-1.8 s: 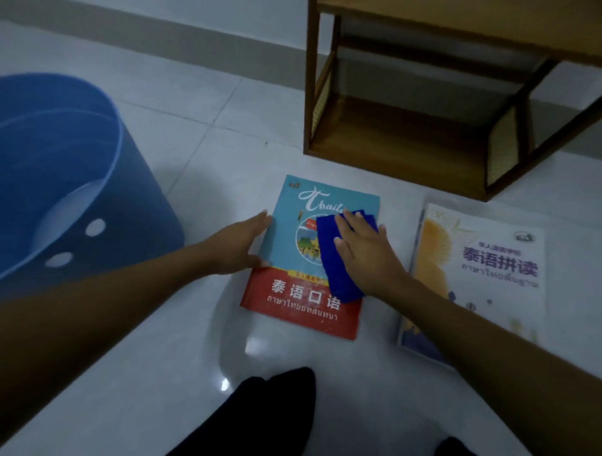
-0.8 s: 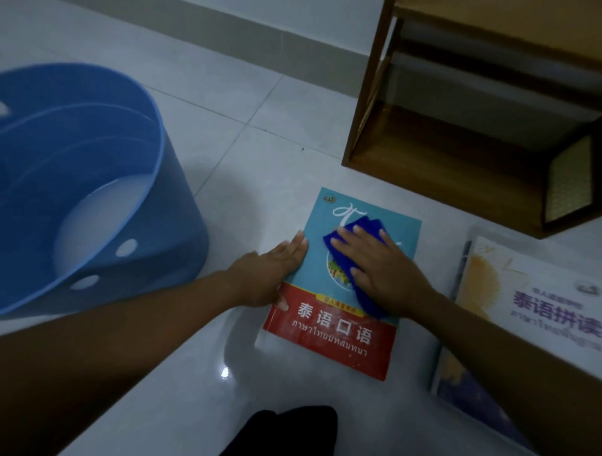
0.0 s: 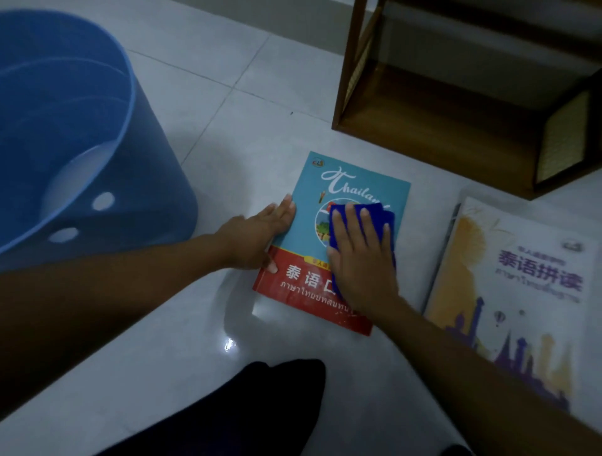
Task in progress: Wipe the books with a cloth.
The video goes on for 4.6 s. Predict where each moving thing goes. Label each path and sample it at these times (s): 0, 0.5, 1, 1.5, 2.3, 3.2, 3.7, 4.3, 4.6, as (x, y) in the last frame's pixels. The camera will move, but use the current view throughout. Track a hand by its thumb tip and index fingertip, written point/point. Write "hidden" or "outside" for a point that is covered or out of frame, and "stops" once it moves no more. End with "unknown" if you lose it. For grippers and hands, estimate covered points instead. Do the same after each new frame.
blue cloth: (362, 240) (354, 264) (321, 276) (315, 256) (348, 186) (417, 210) (399, 209) (511, 119) outside
teal and red Thailand book: (334, 241) (334, 241) (334, 241) (334, 241) (334, 241) (335, 244) (343, 240) (488, 140) outside
left hand: (275, 268)/(292, 201) (276, 267)/(293, 201) (260, 273)/(292, 198) (262, 273)/(289, 192) (277, 279)/(297, 203) (323, 253)/(293, 207) (330, 221)/(326, 200) (477, 205)/(527, 100) (562, 197)/outside
right hand: (334, 247)/(341, 215) (335, 276)/(330, 244) (300, 290)/(287, 262) (298, 259)/(295, 232) (328, 187)/(326, 159) (430, 200)/(440, 173) (415, 179)/(402, 172) (583, 1)/outside outside

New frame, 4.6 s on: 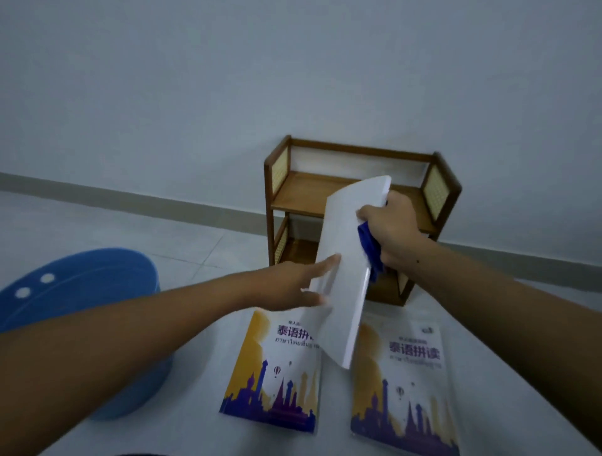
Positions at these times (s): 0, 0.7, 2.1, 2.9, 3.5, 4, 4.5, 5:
blue cloth: (370, 249) (481, 199) (434, 115) (381, 158) (376, 184) (377, 197) (335, 182) (410, 118)
teal and red Thailand book: (346, 263) (382, 210) (409, 181) (394, 136) (373, 115) (355, 117) (393, 154) (389, 184)
left hand: (327, 298)/(337, 252) (327, 156)/(340, 160) (350, 122)/(367, 133) (324, 110)/(343, 110) (297, 94)/(317, 92) (280, 94)/(301, 97) (326, 115)/(343, 128) (341, 125)/(358, 133)
right hand: (358, 210)/(367, 200) (462, 146)/(458, 141) (404, 134)/(413, 75) (369, 197)/(351, 138) (368, 236)/(343, 180) (375, 244)/(348, 198) (367, 218)/(321, 190) (406, 149)/(385, 98)

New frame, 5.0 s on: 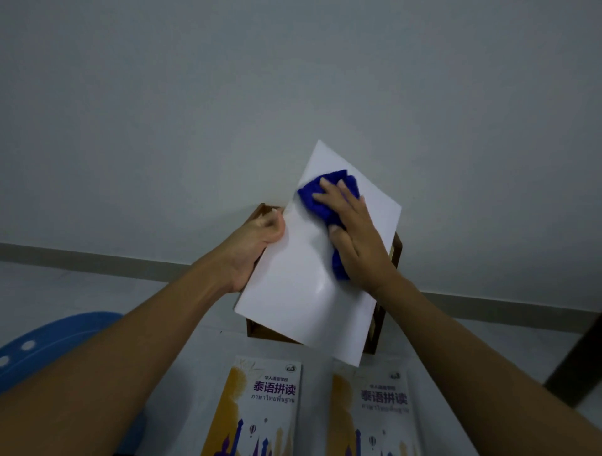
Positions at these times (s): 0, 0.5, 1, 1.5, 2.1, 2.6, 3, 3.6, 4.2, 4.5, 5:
blue cloth: (333, 209) (376, 244) (362, 256) (356, 267) (415, 303) (430, 397) (421, 411) (420, 419) (341, 381) (294, 370) (266, 409)
teal and red Thailand book: (322, 254) (319, 270) (308, 250) (351, 254) (349, 317) (381, 408) (380, 420) (376, 425) stops
left hand: (287, 214)/(302, 217) (295, 218)/(310, 219) (309, 228)/(313, 213) (336, 274)/(345, 242) (317, 308)/(320, 315) (342, 395)/(334, 395) (341, 408)/(335, 408) (339, 415)/(327, 420) (277, 371)/(279, 373) (226, 400)/(231, 387) outside/(222, 394)
right hand: (333, 228)/(315, 197) (385, 229)/(384, 205) (378, 234)/(377, 217) (351, 227)/(359, 234) (384, 276)/(381, 270) (400, 363)/(407, 360) (396, 375)/(402, 372) (399, 379)/(405, 378) (346, 367)/(345, 348) (289, 370)/(290, 342) (252, 418)/(258, 399)

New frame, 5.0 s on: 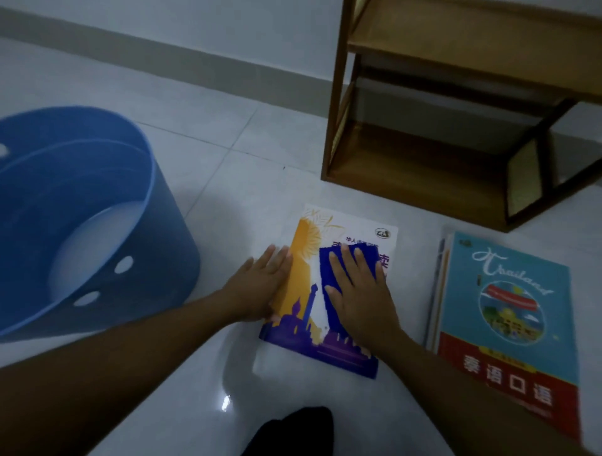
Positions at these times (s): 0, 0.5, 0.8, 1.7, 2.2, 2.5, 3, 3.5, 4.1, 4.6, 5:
blue cloth: (348, 277) (341, 246) (354, 267) (348, 297) (308, 325) (304, 306) (316, 242) (373, 239) (423, 259) (423, 266) (418, 256)
white, orange and purple book: (329, 287) (329, 287) (329, 287) (329, 287) (329, 287) (329, 287) (329, 287) (329, 287) (333, 284) (344, 285) (351, 282)
left hand: (282, 318)/(291, 249) (286, 314)/(290, 248) (289, 316)/(290, 250) (285, 317)/(287, 250) (272, 320)/(284, 250) (271, 324)/(283, 255) (274, 326)/(286, 254) (277, 321)/(286, 256) (314, 299)/(274, 266) (317, 286)/(294, 275) (327, 258)/(317, 247)
right hand: (332, 286)/(336, 261) (321, 247)/(326, 221) (349, 274)/(339, 243) (331, 328)/(317, 293) (298, 343)/(274, 315) (306, 319)/(279, 296) (303, 247)/(299, 219) (375, 241)/(368, 213) (438, 246)/(438, 225) (429, 245)/(421, 242) (427, 242)/(411, 235)

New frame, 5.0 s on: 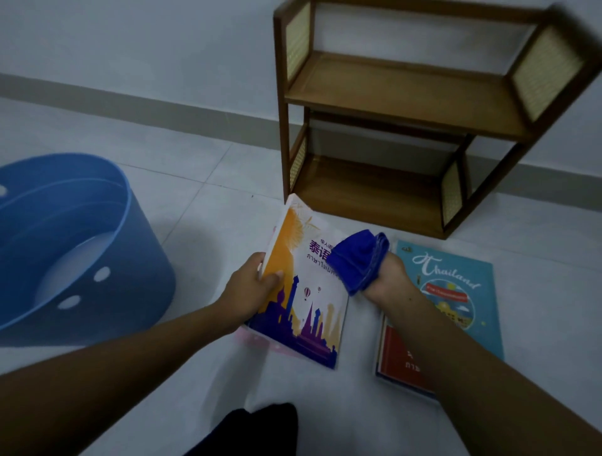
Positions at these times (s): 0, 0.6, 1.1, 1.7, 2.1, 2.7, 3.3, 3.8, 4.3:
blue cloth: (358, 260) (363, 193) outside outside outside outside outside outside outside
white, orange and purple book: (303, 285) (347, 213) (511, 104) outside outside outside outside outside outside
left hand: (281, 266)/(275, 259) (348, 237)/(344, 201) outside/(381, 49) outside outside outside outside outside unknown
right hand: (364, 247)/(352, 243) (349, 130)/(375, 147) outside outside outside unknown

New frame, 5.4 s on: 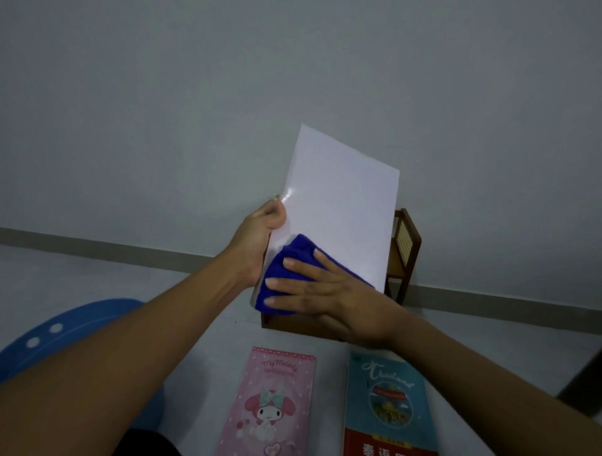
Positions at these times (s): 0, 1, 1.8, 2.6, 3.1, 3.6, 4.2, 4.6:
blue cloth: (296, 275) (404, 213) (383, 266) (467, 328) (462, 397) (442, 405) (441, 395) (369, 355)
white, orange and purple book: (331, 230) (349, 271) (358, 274) (408, 356) (413, 405) (397, 414) (393, 412) (392, 416)
left hand: (285, 203)/(300, 204) (328, 228)/(335, 238) (365, 279)/(371, 255) (356, 359)/(351, 359) (375, 408)/(360, 401) (363, 421)/(350, 414) (362, 425)/(340, 410) (319, 378)/(316, 368)
right hand: (305, 304)/(272, 284) (416, 210)/(404, 179) (363, 215)/(374, 227) (427, 301)/(438, 299) (431, 362)/(435, 358) (413, 375)/(417, 370) (435, 369)/(444, 358) (372, 350)/(374, 326)

